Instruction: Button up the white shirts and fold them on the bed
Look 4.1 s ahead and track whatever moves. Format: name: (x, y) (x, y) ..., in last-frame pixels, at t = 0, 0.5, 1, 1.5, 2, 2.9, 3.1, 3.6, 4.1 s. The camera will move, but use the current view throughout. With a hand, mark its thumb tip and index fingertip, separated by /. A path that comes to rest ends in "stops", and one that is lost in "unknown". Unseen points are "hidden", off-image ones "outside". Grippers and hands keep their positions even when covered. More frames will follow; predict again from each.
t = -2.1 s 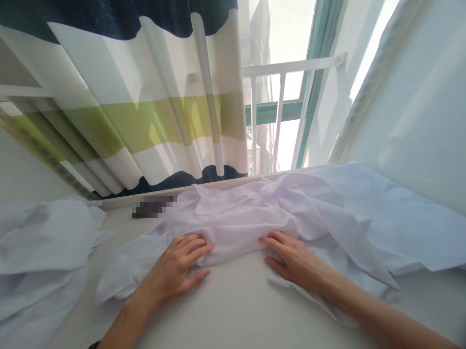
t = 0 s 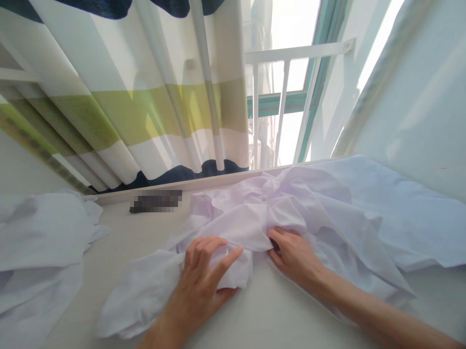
white button-up shirt: (251, 223) (252, 232) (255, 252) (249, 246) (247, 250) (251, 254) (251, 252) (251, 237) (256, 246)
left hand: (233, 275)/(239, 249) (129, 292)/(158, 273) (206, 219)/(212, 198) (190, 198)/(193, 195) (162, 182)/(162, 191) unknown
right hand: (270, 245)/(269, 248) (348, 205)/(328, 207) (293, 192)/(278, 187) (290, 172)/(287, 179) (300, 163)/(296, 161) (314, 192)/(315, 196) (308, 181)/(319, 190) (278, 180)/(272, 163) (299, 200)/(294, 185)

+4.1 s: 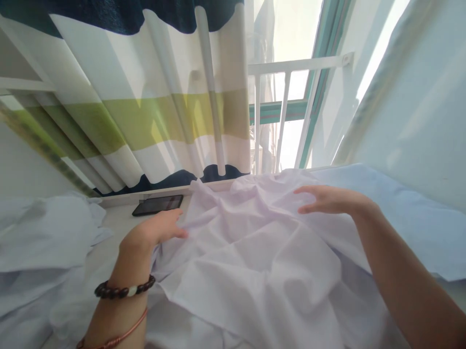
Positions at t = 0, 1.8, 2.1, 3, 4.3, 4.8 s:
white button-up shirt: (255, 254) (249, 260) (250, 258) (244, 258) (254, 254) (254, 253)
right hand: (299, 209)/(293, 193) (248, 237)/(246, 228) (248, 235)/(243, 200) (258, 239)/(251, 245) (315, 180)/(306, 187) (261, 224)/(253, 212)

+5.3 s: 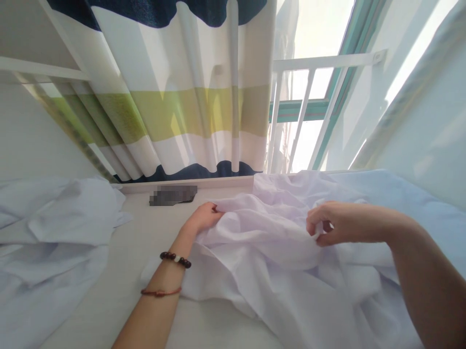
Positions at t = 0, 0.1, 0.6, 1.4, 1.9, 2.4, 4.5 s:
white button-up shirt: (280, 252) (278, 252) (281, 251) (290, 256) (283, 262) (287, 259) (297, 238)
left hand: (233, 214)/(228, 214) (234, 213)/(231, 212) (233, 200)/(227, 201) (253, 232)/(241, 225) (241, 225)/(252, 203) (235, 189)/(232, 200) (212, 212)/(213, 199)
right hand: (321, 240)/(313, 240) (317, 236)/(301, 229) (293, 227)/(281, 212) (274, 226)/(267, 216) (297, 265)/(289, 275) (301, 204)/(305, 204) (346, 155)/(345, 160)

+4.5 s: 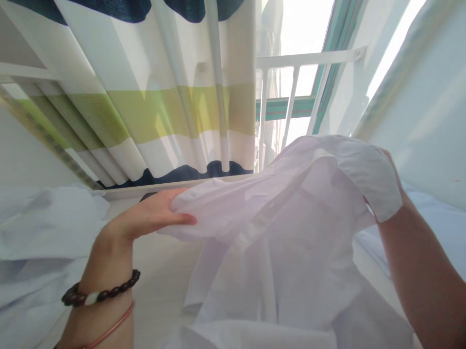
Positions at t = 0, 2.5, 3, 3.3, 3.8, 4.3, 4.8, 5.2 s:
white button-up shirt: (284, 238) (287, 228) (270, 208) (269, 194) (258, 237) (259, 238) (255, 225) (262, 242)
left hand: (197, 216)/(199, 202) (244, 227)/(248, 219) (189, 173)/(186, 182) (159, 167)/(140, 162) (211, 214)/(215, 204) (220, 218)/(224, 211) (234, 227)/(234, 229) (234, 296)/(235, 300)

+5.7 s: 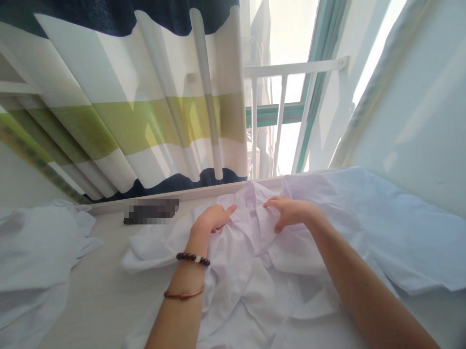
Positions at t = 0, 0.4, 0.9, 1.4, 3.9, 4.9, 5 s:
white button-up shirt: (251, 252) (255, 258) (252, 261) (251, 255) (252, 264) (252, 253) (252, 253)
left hand: (235, 208)/(225, 217) (221, 197)/(216, 204) (213, 213)/(205, 185) (188, 194)/(192, 191) (187, 195)/(183, 189) (182, 190)/(175, 178) (181, 191)/(174, 181)
right hand: (277, 229)/(262, 206) (281, 192)/(280, 195) (261, 210)/(263, 197) (291, 183)/(284, 180) (283, 191)/(297, 196) unknown

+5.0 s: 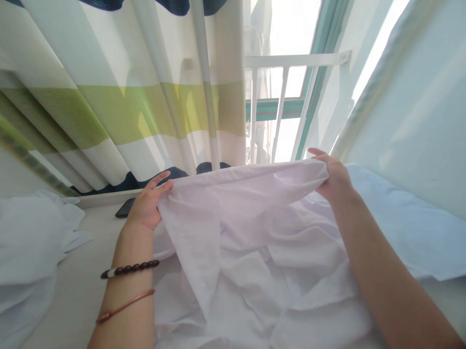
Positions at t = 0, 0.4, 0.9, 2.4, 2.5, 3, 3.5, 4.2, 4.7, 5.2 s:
white button-up shirt: (251, 247) (251, 253) (250, 248) (248, 250) (249, 251) (241, 242) (239, 236) (242, 236) stops
left hand: (178, 183)/(171, 173) (179, 193)/(175, 189) (170, 171)/(167, 176) (230, 347)/outside outside (258, 298)/(259, 293) (245, 238)/(239, 243) stops
right hand: (310, 156)/(303, 150) (300, 176)/(300, 176) (307, 150)/(312, 153) (320, 274)/(334, 289) (334, 245)/(353, 258) (292, 262)/(295, 273) (289, 241)/(284, 223) (293, 230)/(287, 234) stops

